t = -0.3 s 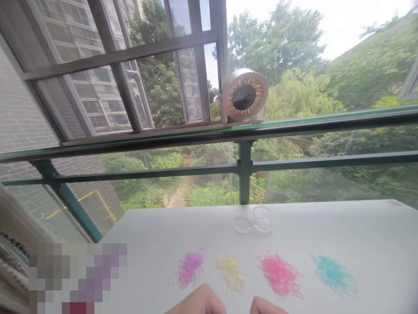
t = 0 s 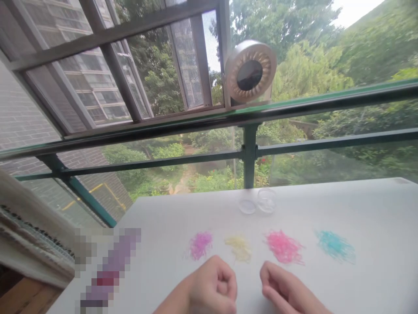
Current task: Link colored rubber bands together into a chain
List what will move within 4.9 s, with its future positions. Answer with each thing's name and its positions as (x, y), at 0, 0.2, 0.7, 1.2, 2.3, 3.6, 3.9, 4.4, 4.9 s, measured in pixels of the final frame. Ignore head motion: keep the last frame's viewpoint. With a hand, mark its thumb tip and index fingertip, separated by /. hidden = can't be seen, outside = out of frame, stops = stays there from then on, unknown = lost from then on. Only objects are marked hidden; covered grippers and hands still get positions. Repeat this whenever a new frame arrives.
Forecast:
small bunch of linked rubber bands: hidden (255, 292) (253, 272) hidden hidden hidden hidden hidden (256, 292)
left hand: outside/(228, 303) (252, 295)/(250, 276) (251, 275)/(252, 276) (240, 248)/(241, 243) (245, 274)/(246, 264) outside outside (261, 313)/(258, 295) (242, 296)/(250, 285)
right hand: (262, 289)/(274, 301) (260, 296)/(269, 306) (257, 276)/(262, 282) (277, 257)/(284, 263) outside unknown

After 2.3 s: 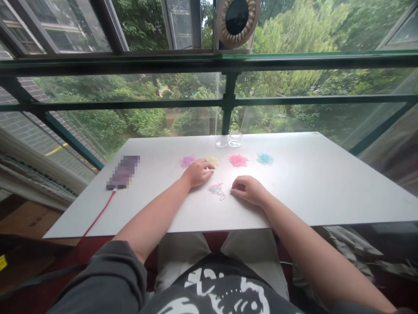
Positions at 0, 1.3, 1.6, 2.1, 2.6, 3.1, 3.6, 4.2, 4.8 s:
small bunch of linked rubber bands: hidden hidden hidden hidden (218, 182) (219, 182) (221, 176) (217, 168) (218, 168)
left hand: (213, 174)/(214, 171) (216, 197)/(217, 195) (218, 195)/(219, 189) (219, 187)/(219, 183) (210, 183)/(215, 180) (212, 186)/(216, 182) (215, 183)/(218, 175) (218, 169)/(215, 173) (216, 171)/(216, 171)

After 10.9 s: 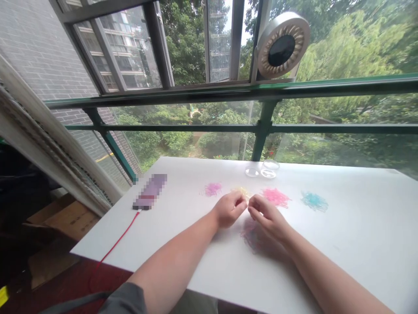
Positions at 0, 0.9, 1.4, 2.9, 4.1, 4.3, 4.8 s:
left hand: (246, 205)/(244, 209) (251, 211)/(249, 214) (251, 214)/(246, 215) (239, 196)/(240, 196) (240, 197)/(240, 197) (244, 202)/(245, 202) (244, 203)/(245, 202)
right hand: (250, 207)/(253, 212) (253, 206)/(257, 216) (258, 198)/(265, 208) (250, 209)/(250, 211) (254, 202)/(256, 204) (252, 204)/(253, 205) (252, 205)/(253, 206)

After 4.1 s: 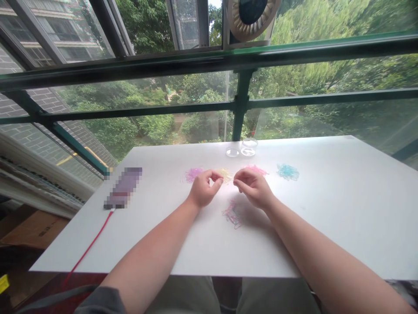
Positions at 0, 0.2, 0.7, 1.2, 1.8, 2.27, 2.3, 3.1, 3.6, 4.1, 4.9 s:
small bunch of linked rubber bands: (229, 181) (229, 183) (229, 184) (227, 184) (233, 178) (232, 184) (232, 184) (230, 195) (230, 193) (230, 192) (230, 189)
left hand: (221, 179)/(221, 179) (224, 184)/(226, 183) (225, 184)/(226, 183) (224, 183)/(224, 182) (225, 182)/(227, 176) (227, 193)/(229, 194) (227, 193)/(229, 194) (227, 198)/(228, 198) (229, 195)/(227, 194) stops
right hand: (234, 182)/(235, 183) (232, 184)/(234, 185) (232, 185)/(234, 186) (232, 186)/(232, 187) (242, 178)/(239, 180) (240, 202)/(234, 199) (239, 202)/(234, 200) (237, 197)/(235, 198) (235, 195)/(233, 196) (234, 191)/(234, 193) (233, 190)/(234, 189)

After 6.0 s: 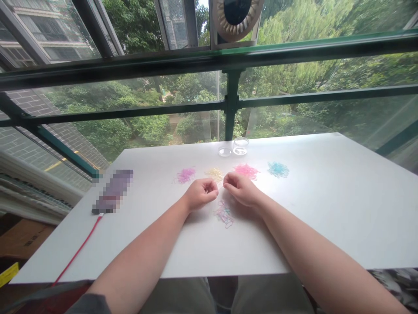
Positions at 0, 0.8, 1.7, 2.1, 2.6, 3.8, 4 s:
small bunch of linked rubber bands: (221, 188) (219, 185) (214, 177) (212, 175) (187, 167) hidden hidden
left hand: (218, 194)/(214, 195) (218, 185)/(216, 189) (212, 175)/(207, 174) (212, 176)/(210, 173) (188, 167)/(189, 165) (192, 167)/(196, 173) (211, 186)/(212, 189)
right hand: (227, 185)/(227, 187) (223, 188)/(224, 191) (225, 191)/(225, 193) (225, 197)/(225, 198) stops

